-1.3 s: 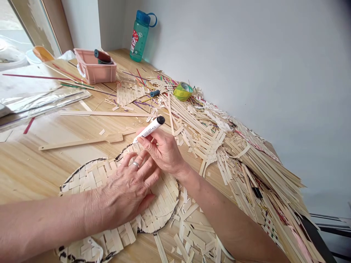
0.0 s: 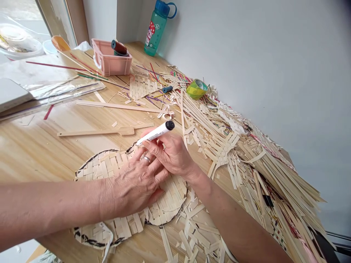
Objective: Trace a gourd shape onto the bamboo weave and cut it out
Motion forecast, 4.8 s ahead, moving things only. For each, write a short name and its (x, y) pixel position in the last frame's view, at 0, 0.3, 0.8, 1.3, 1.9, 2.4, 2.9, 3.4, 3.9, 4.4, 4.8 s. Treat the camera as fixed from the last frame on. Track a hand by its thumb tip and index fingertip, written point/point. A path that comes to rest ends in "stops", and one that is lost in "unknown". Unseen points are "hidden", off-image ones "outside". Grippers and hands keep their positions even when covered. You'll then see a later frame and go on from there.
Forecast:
white marker with black end: (156, 134) (155, 136) (155, 136) (153, 139) (152, 139) (152, 139) (151, 139) (155, 136) (156, 134) (189, 120) (192, 132)
left hand: (165, 189)/(167, 172) (164, 188)/(169, 171) (165, 187)/(168, 172) (164, 188)/(166, 173) (164, 186)/(162, 176) (164, 187)/(163, 174) (164, 188)/(163, 175) (164, 189)/(167, 172) (165, 189)/(167, 173) (164, 189)/(166, 171) (161, 176)/(166, 166)
right hand: (143, 141)/(141, 140) (143, 142)/(140, 143) (141, 145)/(138, 143) (139, 147)/(135, 146) (137, 148)/(134, 146) (137, 149)/(133, 145) (136, 148)/(132, 145) (141, 144)/(137, 143) (143, 142)/(139, 141) (177, 118)/(173, 115) (193, 132)/(183, 127)

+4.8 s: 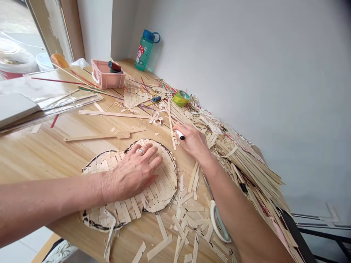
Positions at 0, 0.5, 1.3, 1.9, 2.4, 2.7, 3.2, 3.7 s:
white marker with black end: (179, 134) (180, 141) stops
gourd-shaped woven template: (131, 184) (131, 184) (126, 194) (204, 199) (250, 187) (225, 171) (236, 194) (236, 194)
bamboo weave with black outline: (131, 184) (131, 184) (131, 184) (149, 170) (152, 169) (154, 172) (155, 175) (157, 177)
left hand: (155, 171)/(159, 163) (136, 132)/(144, 133) (134, 131)/(139, 125) (138, 135)/(135, 132) (138, 151)/(138, 138) (138, 159)/(141, 142) (137, 157)/(138, 145) (141, 160)/(139, 149)
right hand: (180, 135)/(172, 130) (184, 150)/(178, 139) (136, 217)/(126, 210) (284, 212)/(259, 189) (270, 181)/(257, 166) (237, 188)/(222, 171) (176, 180)/(178, 174) (178, 180)/(183, 173)

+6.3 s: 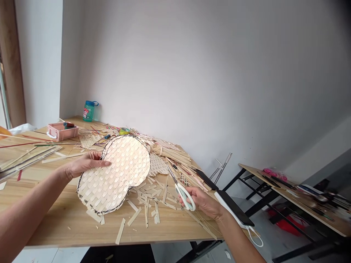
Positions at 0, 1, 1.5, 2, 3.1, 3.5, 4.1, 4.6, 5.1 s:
bamboo weave with black outline: (115, 174) (110, 165) (110, 144) (91, 133) (98, 139) (98, 139) (98, 139) (97, 139) (99, 139)
white-handled scissors: (181, 190) (158, 161) (149, 160) (140, 165) (136, 165) (135, 166) (134, 165) (134, 165) (138, 164)
left hand: (111, 165)/(106, 168) (102, 146)/(106, 156) (128, 161)/(128, 162) (112, 150)/(110, 148) (117, 155)/(115, 155) (118, 155)/(115, 155) (117, 154)/(115, 153) (117, 154)/(115, 153) (119, 156)/(116, 156)
right hand: (184, 200)/(180, 200) (147, 161)/(152, 161) (139, 154)/(141, 159) (135, 160)/(133, 170) (131, 159)/(128, 177) (131, 159)/(127, 177) (128, 160)/(127, 175) (129, 160)/(127, 177) (134, 158)/(131, 175)

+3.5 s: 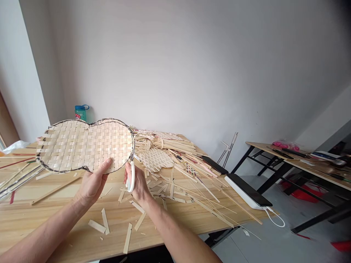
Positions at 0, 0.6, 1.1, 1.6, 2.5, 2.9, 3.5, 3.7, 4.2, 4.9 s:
bamboo weave with black outline: (87, 146) (86, 145) (85, 147) (88, 146) (91, 147) (91, 147) (91, 146) (94, 146) (97, 145) (98, 144)
white-handled scissors: (132, 167) (132, 167) (132, 166) (135, 164) (138, 163) (137, 163) (138, 163) (140, 163) (143, 161) (143, 161)
right hand: (126, 161)/(126, 181) (124, 162)/(126, 178) (125, 162)/(127, 180) (130, 160)/(130, 177) (131, 158)/(134, 177) (130, 158)/(133, 176) (133, 159)/(133, 177) (135, 158)/(135, 177) (137, 158)/(137, 175) (136, 158)/(139, 176)

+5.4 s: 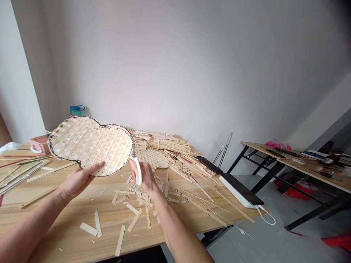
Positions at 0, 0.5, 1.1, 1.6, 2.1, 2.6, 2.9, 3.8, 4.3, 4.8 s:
left hand: (106, 163)/(103, 157) (106, 162)/(103, 156) (104, 163)/(102, 160) (103, 164)/(102, 161) (103, 164)/(102, 158) (101, 163)/(102, 154) (99, 162)/(102, 152) (99, 166)/(103, 155) (98, 165)/(100, 155) (95, 165)/(99, 150)

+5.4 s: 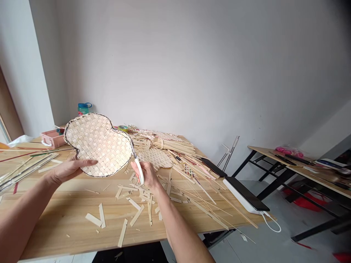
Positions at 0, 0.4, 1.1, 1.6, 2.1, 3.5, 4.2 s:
bamboo weave with black outline: (98, 145) (98, 145) (101, 148) (100, 148) (100, 148) (106, 144) (105, 146)

